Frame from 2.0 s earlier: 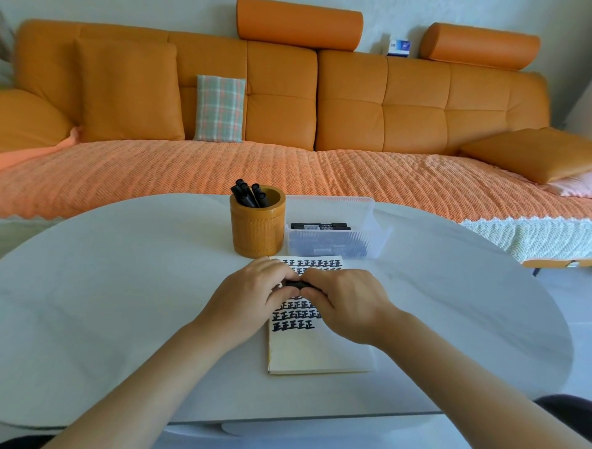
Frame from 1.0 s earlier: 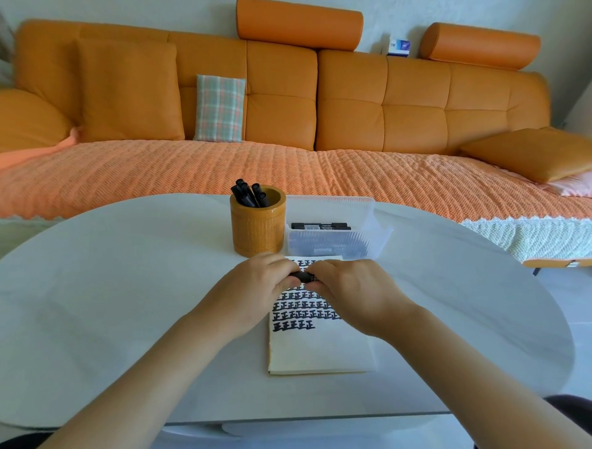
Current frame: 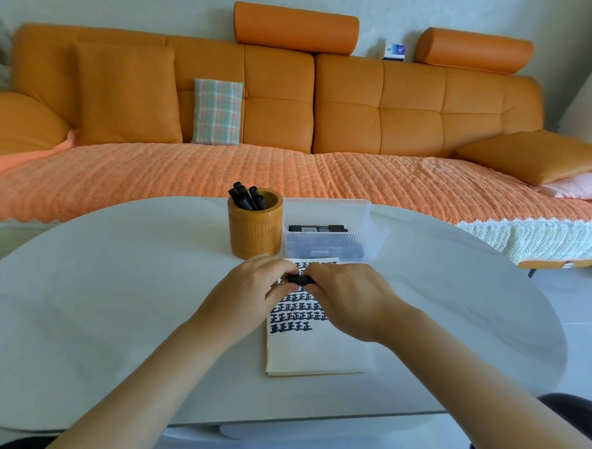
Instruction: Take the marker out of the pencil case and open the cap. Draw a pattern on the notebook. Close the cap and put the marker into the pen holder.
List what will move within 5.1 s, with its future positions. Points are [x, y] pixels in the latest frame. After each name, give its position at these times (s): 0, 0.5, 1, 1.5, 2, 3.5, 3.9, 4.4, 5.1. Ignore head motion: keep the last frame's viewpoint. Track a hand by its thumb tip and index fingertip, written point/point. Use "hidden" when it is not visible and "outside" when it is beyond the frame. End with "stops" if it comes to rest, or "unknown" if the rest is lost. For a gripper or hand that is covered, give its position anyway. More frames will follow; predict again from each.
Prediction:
black marker: [307, 280] [320, 279] [349, 306] [360, 311] [355, 318] [366, 311] [360, 283] [326, 274] [311, 290]
black marker cap: [294, 279] [286, 273] [255, 288] [256, 289] [256, 290] [256, 290] [262, 260] [281, 272] [295, 290]
left hand: [295, 286]/[301, 273] [281, 280]/[283, 267] [256, 287]/[263, 277] [254, 288]/[262, 282] [254, 289]/[263, 284] [256, 288]/[263, 282] [260, 263]/[268, 251] [280, 277]/[285, 264] [300, 291]/[302, 289]
right hand: [307, 280]/[316, 287] [320, 282]/[306, 261] [343, 303]/[320, 283] [323, 315]/[334, 320] [321, 320]/[334, 324] [331, 315]/[343, 319] [347, 282]/[324, 267] [333, 276]/[320, 266] [323, 291]/[306, 288]

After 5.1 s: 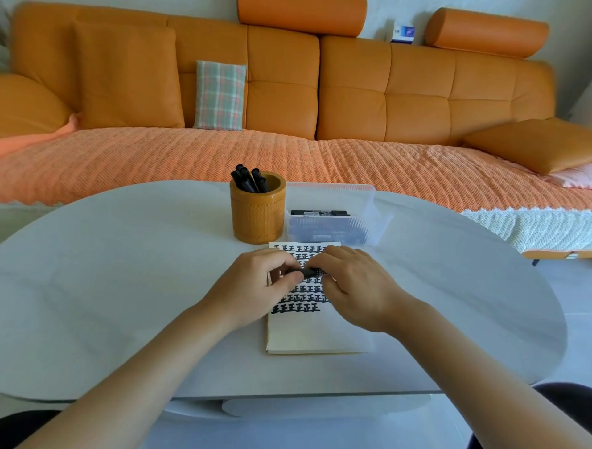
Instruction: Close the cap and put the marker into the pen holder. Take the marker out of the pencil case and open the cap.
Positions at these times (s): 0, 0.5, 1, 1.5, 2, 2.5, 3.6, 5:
black marker: [313, 272] [320, 261] [295, 156] [260, 178] hidden hidden [323, 249] [314, 263]
black marker cap: [296, 272] [291, 198] [287, 126] hidden hidden hidden hidden hidden
black marker cap: hidden hidden hidden hidden hidden hidden [288, 253] [299, 261]
black marker: hidden hidden hidden hidden hidden hidden [323, 249] [314, 263]
left hand: [301, 272]/[303, 271] [254, 223]/[255, 208] [256, 202]/[234, 174] [256, 201]/[231, 174] [249, 225]/[241, 213] [266, 248]/[267, 242] [293, 258]/[295, 250] [302, 266]/[303, 259]
right hand: [324, 273]/[308, 271] [301, 260]/[338, 271] [290, 138]/[283, 133] [265, 170]/[254, 168] [320, 209]/[311, 213] [317, 214]/[309, 216] [321, 255]/[321, 248] [303, 266]/[304, 261]

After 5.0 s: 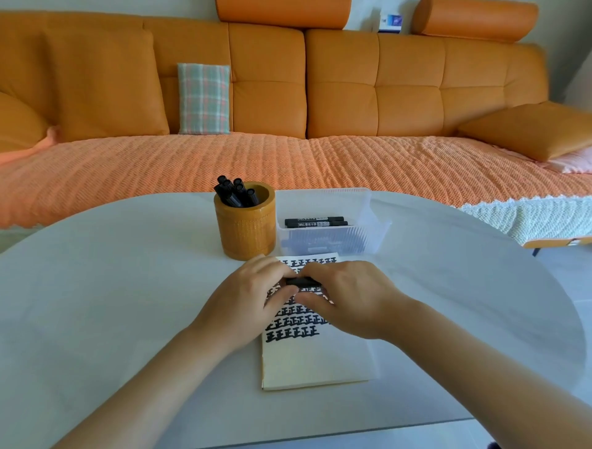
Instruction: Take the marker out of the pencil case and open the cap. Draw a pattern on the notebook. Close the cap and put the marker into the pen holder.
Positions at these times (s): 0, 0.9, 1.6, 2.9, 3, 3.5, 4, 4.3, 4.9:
black marker: [310, 282] [375, 302] [367, 321] [367, 330] [371, 328] [363, 279] [322, 274] [323, 276] [317, 301]
black marker cap: [293, 281] [248, 285] [249, 287] [249, 286] [249, 286] [265, 265] [280, 272] [284, 276] [306, 305]
black marker: [310, 282] [375, 302] [367, 321] [367, 330] [371, 328] [363, 279] [322, 274] [323, 276] [317, 301]
left hand: [296, 287]/[297, 278] [252, 292]/[245, 288] [250, 288]/[244, 286] [249, 287]/[244, 286] [250, 287]/[245, 285] [263, 272]/[261, 265] [279, 277]/[280, 265] [284, 282]/[285, 268] [303, 284]/[302, 299]
right hand: [297, 290]/[299, 280] [342, 300]/[334, 299] [328, 326]/[344, 328] [330, 333]/[346, 336] [335, 333]/[350, 334] [348, 279]/[326, 260] [331, 277]/[320, 269] [332, 276]/[317, 269] [294, 312]/[340, 310]

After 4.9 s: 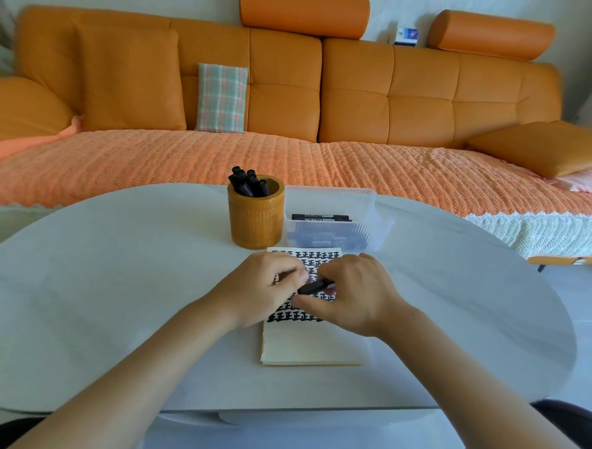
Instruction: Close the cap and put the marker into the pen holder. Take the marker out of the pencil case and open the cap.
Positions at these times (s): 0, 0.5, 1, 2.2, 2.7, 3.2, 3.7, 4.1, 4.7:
black marker: [318, 286] [283, 213] [269, 146] hidden hidden hidden hidden hidden hidden
black marker cap: [307, 290] [290, 198] [276, 120] hidden hidden hidden hidden hidden hidden
black marker: hidden hidden hidden hidden hidden [314, 194] [318, 254] [321, 275] [318, 274]
black marker cap: hidden hidden hidden hidden hidden [301, 178] [290, 262] [298, 268] [304, 272]
black marker: [318, 286] [283, 213] [269, 146] hidden hidden hidden hidden hidden hidden
left hand: [306, 269]/[304, 285] [240, 200]/[220, 176] [249, 200]/[234, 178] [265, 258]/[267, 245] [265, 257]/[267, 246] [260, 244]/[262, 242] [279, 263]/[288, 243] [301, 274]/[305, 262] [314, 277]/[316, 274]
right hand: [296, 295]/[339, 297] [285, 205]/[295, 225] [275, 130]/[270, 125] [324, 220]/[318, 225] [319, 218]/[311, 226] [303, 187]/[303, 183] [335, 250]/[334, 250] [329, 278]/[325, 269] [321, 274]/[328, 282]

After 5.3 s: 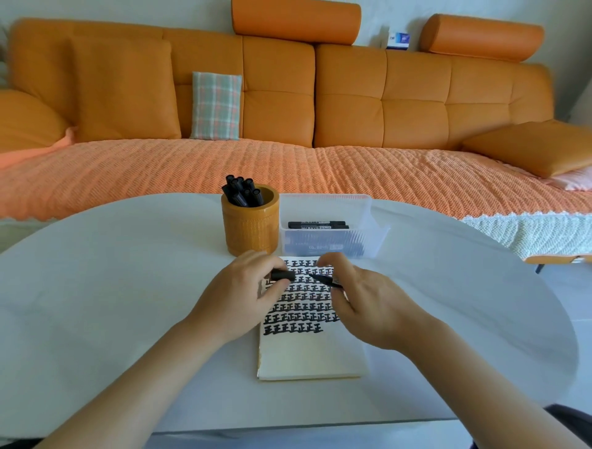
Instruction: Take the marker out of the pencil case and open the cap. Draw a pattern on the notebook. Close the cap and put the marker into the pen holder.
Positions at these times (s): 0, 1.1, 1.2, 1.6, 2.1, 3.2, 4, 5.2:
black marker: [327, 280] [374, 316] [372, 316] [370, 320] [374, 319] [381, 302] [330, 275] [297, 223]
black marker cap: [282, 275] [247, 283] [247, 283] [247, 282] [247, 283] [247, 272] [281, 269] [284, 222]
left hand: [288, 281]/[287, 272] [251, 283]/[248, 281] [250, 283]/[247, 281] [251, 284]/[248, 281] [250, 283]/[249, 280] [253, 273]/[248, 270] [285, 275]/[286, 264] [237, 196]/[227, 172]
right hand: [332, 285]/[320, 268] [333, 319]/[346, 324] [333, 319]/[346, 325] [333, 322]/[346, 326] [336, 322]/[350, 329] [341, 303]/[351, 304] [333, 276]/[323, 271] [290, 222]/[327, 240]

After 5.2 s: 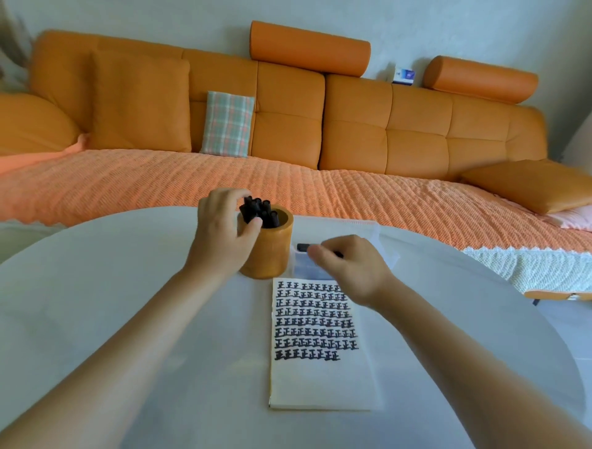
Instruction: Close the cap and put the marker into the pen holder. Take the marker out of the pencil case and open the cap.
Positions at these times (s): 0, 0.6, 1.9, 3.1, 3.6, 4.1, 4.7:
black marker: [316, 249] [282, 177] hidden hidden hidden hidden hidden
black marker cap: [303, 247] [290, 152] hidden hidden hidden hidden hidden
black marker: hidden hidden hidden [338, 229] [335, 297] [341, 309] [332, 309]
left hand: [256, 217]/[248, 193] [252, 213]/[247, 185] [253, 249]/[252, 235] [263, 296]/[268, 288] [307, 303]/[313, 277] [326, 312]/[326, 300] [328, 313]/[330, 307]
right hand: [310, 248]/[344, 267] [280, 171]/[281, 158] [328, 241]/[316, 245] [330, 222]/[333, 225] [359, 293]/[347, 296] [340, 312]/[330, 305] [340, 311]/[339, 317]

